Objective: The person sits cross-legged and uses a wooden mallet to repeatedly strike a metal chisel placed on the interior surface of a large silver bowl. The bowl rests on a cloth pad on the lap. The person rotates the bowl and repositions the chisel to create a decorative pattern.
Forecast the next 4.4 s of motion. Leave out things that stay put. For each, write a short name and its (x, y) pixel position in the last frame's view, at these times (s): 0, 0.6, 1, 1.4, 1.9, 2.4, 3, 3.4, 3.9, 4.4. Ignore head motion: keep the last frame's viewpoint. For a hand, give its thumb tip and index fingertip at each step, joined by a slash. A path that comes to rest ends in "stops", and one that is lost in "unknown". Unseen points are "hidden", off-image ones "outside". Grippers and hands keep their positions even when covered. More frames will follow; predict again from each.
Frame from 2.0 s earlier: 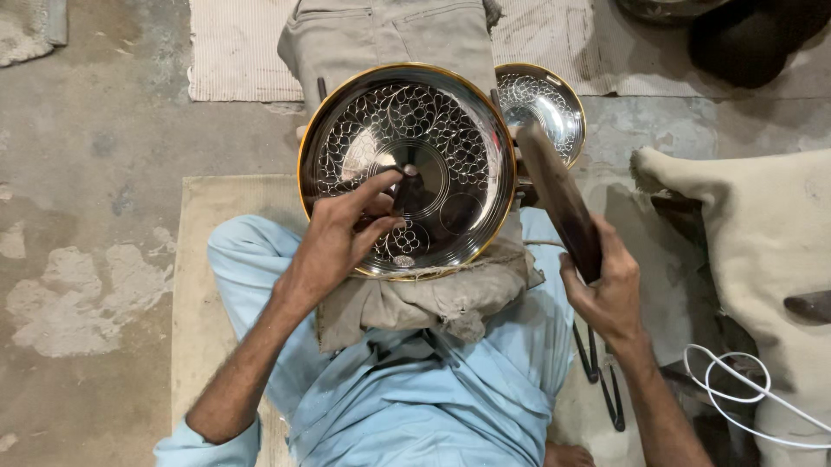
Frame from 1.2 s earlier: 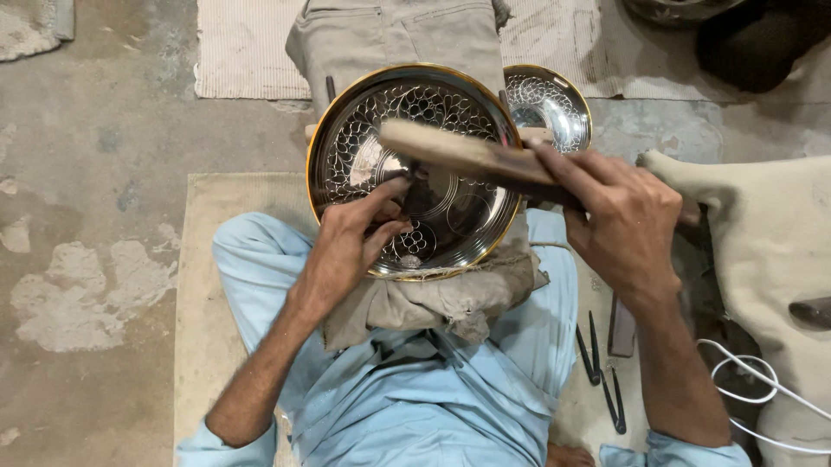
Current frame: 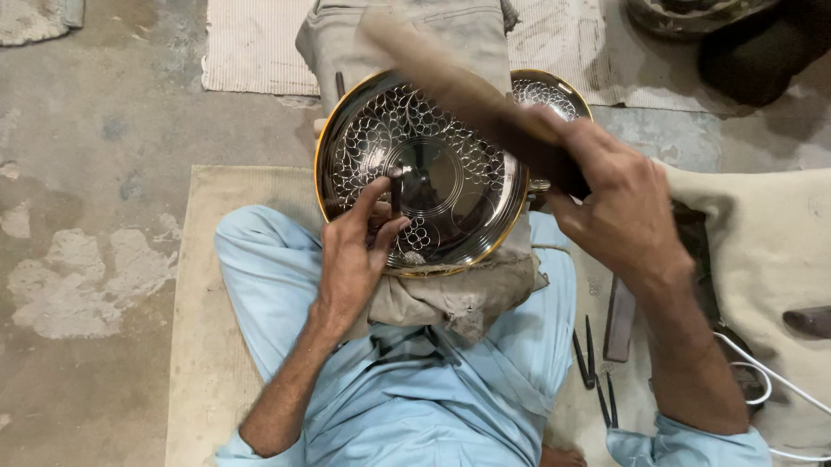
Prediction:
wooden mallet: (500, 119) (466, 150) (532, 168) (457, 135) (514, 130) (531, 195) (604, 221) (538, 270) (540, 281) (529, 183)
small metal chisel: (396, 196) (376, 208) (380, 214) (379, 206) (399, 202) (412, 208) (446, 224) (456, 238) (446, 228) (400, 205)
left hand: (401, 221)/(392, 177) (399, 224)/(368, 190) (400, 225)/(370, 193) (399, 226)/(370, 187) (407, 228)/(393, 182) (417, 235)/(414, 190) (425, 251)/(453, 207) (419, 257)/(462, 224) (405, 241)/(453, 208) (405, 237)/(394, 187)
right hand: (550, 181)/(518, 122) (529, 184)/(499, 119) (538, 172)/(491, 129) (537, 171)/(497, 109) (579, 183)/(575, 108) (572, 226)/(559, 170) (565, 276)/(590, 226) (553, 308)/(574, 265) (560, 316)/(568, 274) (563, 220)/(570, 164)

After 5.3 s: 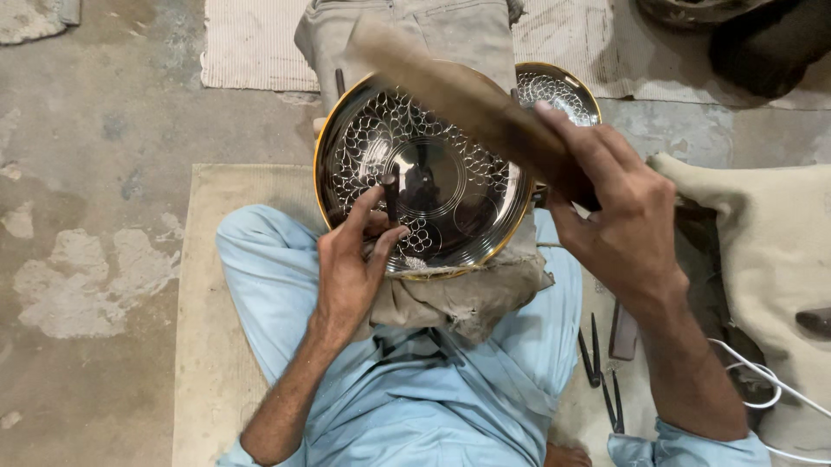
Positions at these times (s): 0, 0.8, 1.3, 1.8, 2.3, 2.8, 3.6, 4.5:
wooden mallet: (493, 123) (554, 219) (612, 288) (548, 254) (499, 112) (467, 125) (518, 120) (579, 167)
small metal chisel: (391, 202) (458, 233) (458, 245) (422, 208) (387, 218) (393, 209) (409, 206) (422, 210)
left hand: (400, 230)/(382, 184) (427, 253)/(467, 219) (429, 256)/(473, 231) (416, 237)/(426, 192) (407, 237)/(377, 195) (411, 237)/(388, 193) (416, 239)/(403, 194) (420, 246)/(422, 197)
right hand: (551, 180)/(539, 120) (573, 279)/(583, 232) (553, 311)/(576, 293) (569, 296)/(576, 251) (558, 190)/(549, 116) (542, 176)/(526, 121) (563, 196)/(552, 137) (576, 235)/(599, 170)

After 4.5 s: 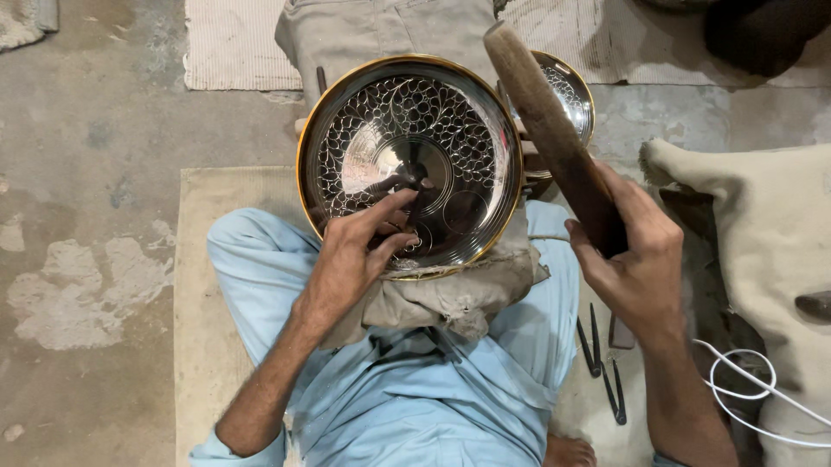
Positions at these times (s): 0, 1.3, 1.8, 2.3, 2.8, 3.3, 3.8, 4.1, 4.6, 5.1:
wooden mallet: (569, 156) (528, 273) (525, 178) (497, 153) (501, 151) (521, 166) (573, 265) (533, 259) (534, 234) (528, 173)
small metal chisel: (412, 205) (445, 241) (369, 207) (368, 213) (365, 213) (426, 211) (450, 238) (447, 239) (430, 219) (377, 213)
left hand: (411, 241)/(412, 192) (401, 263)/(454, 227) (388, 233)/(362, 191) (387, 233)/(364, 197) (387, 236)/(354, 202) (420, 244)/(430, 196) (418, 255)/(462, 225) (409, 253)/(460, 225) (411, 247)/(436, 199) (397, 234)/(368, 185)
right hand: (568, 226)/(589, 159) (549, 314)/(561, 263) (554, 214)/(559, 158) (510, 152)/(479, 114) (513, 144)/(474, 108) (539, 227)/(572, 181) (559, 298)/(577, 253) (559, 299)/(574, 255) (568, 276)/(575, 228) (559, 214)/(557, 157)

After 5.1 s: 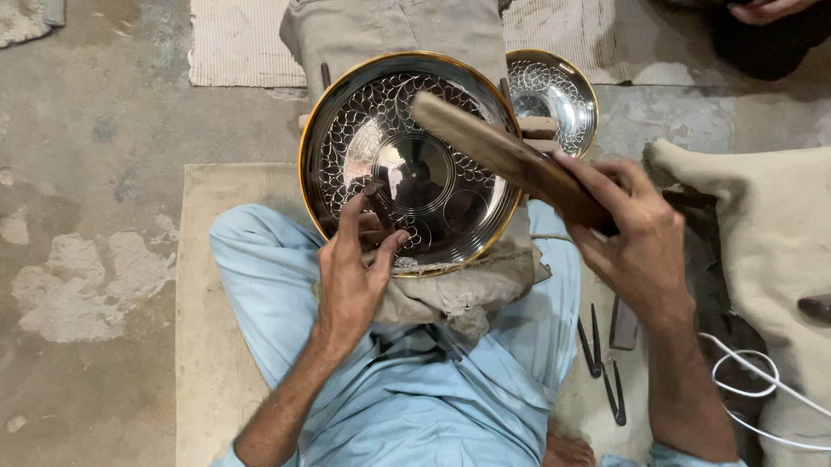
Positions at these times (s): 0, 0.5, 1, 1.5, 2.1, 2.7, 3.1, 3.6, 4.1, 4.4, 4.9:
wooden mallet: (532, 173) (527, 154) (527, 155) (479, 111) (539, 189) (535, 211) (558, 232) (534, 292) (565, 274) (573, 256) (566, 259)
small metal chisel: (380, 211) (376, 216) (381, 211) (386, 208) (417, 207) (424, 214) (449, 221) (455, 245) (453, 224) (456, 234) (453, 232)
left hand: (400, 233)/(372, 184) (400, 232)/(363, 199) (402, 233)/(369, 197) (401, 233)/(373, 193) (417, 240)/(411, 190) (420, 244)/(424, 194) (426, 251)/(450, 205) (429, 258)/(470, 231) (430, 252)/(458, 206) (430, 256)/(468, 221) (422, 254)/(461, 214)
right hand: (563, 214)/(561, 157) (533, 153)/(483, 109) (526, 158)/(483, 116) (555, 151)/(520, 82) (580, 211)/(554, 156) (587, 243)/(581, 187) (568, 288)/(577, 226) (555, 328)/(576, 285) (557, 323)/(589, 269) (574, 308)/(606, 259) (567, 295)/(599, 245)

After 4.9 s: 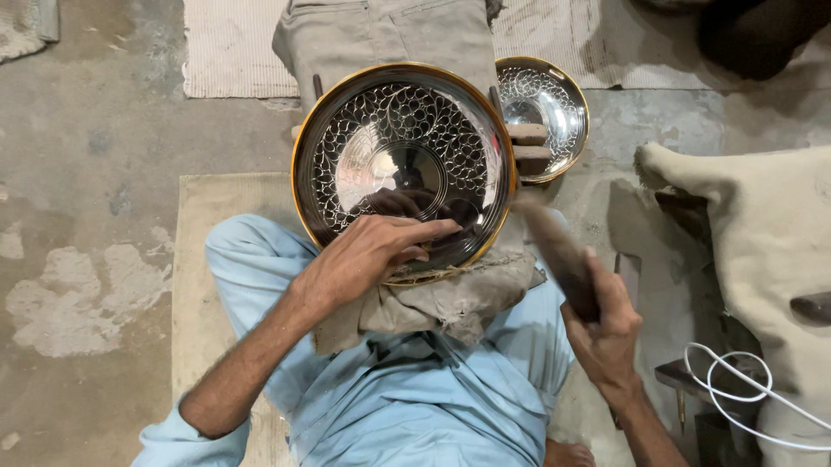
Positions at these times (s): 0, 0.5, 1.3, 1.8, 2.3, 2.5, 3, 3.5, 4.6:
wooden mallet: (561, 262) (538, 202) (449, 104) (463, 123) (472, 119) (524, 163) (540, 182) (559, 220) (533, 300)
small metal chisel: (447, 236) (423, 221) (374, 220) (375, 216) (388, 205) (399, 207) (418, 209) (440, 222) (456, 264)
left hand: (417, 259)/(455, 218) (415, 248)/(431, 201) (399, 238)/(361, 203) (399, 239)/(364, 204) (403, 236)/(377, 194) (408, 238)/(388, 192) (416, 242)/(411, 191) (425, 252)/(445, 204) (421, 255)/(465, 245)
right hand: (562, 298)/(593, 248) (559, 247)/(569, 186) (515, 154)/(491, 85) (508, 154)/(473, 102) (545, 163)/(509, 112) (542, 176)/(517, 131) (572, 221)/(565, 158) (576, 264)/(589, 209) (552, 332)/(573, 293)

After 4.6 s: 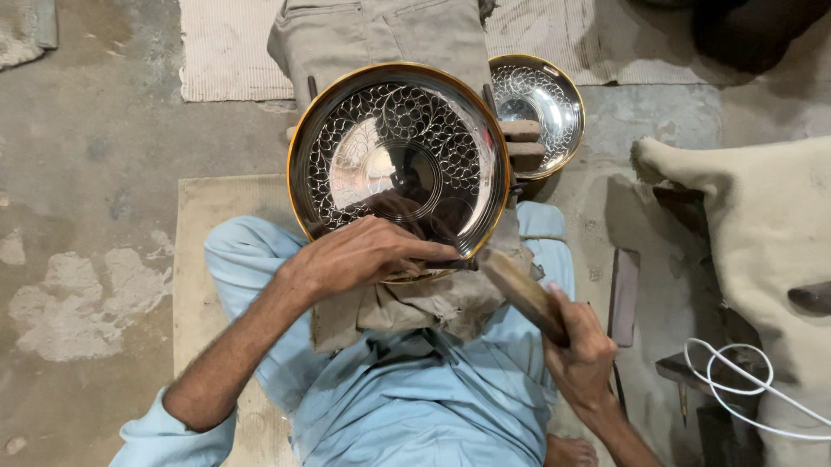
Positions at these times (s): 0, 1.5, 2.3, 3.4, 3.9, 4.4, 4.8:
wooden mallet: (530, 298) (591, 257) (548, 205) (522, 167) (496, 145) (468, 152) (456, 140)
small metal chisel: (449, 265) (456, 247) (431, 220) (372, 219) (368, 224) (373, 217) (384, 211)
left hand: (415, 257)/(458, 245) (419, 259)/(463, 230) (414, 248)/(432, 200) (394, 235)/(362, 196) (395, 237)/(355, 202) (397, 237)/(362, 201) (402, 236)/(373, 197)
right hand: (550, 329)/(569, 290) (560, 291)/(603, 253) (558, 249)/(556, 194) (548, 178)/(519, 140) (519, 148)/(466, 120) (501, 156)/(449, 125) (518, 160)/(482, 110)

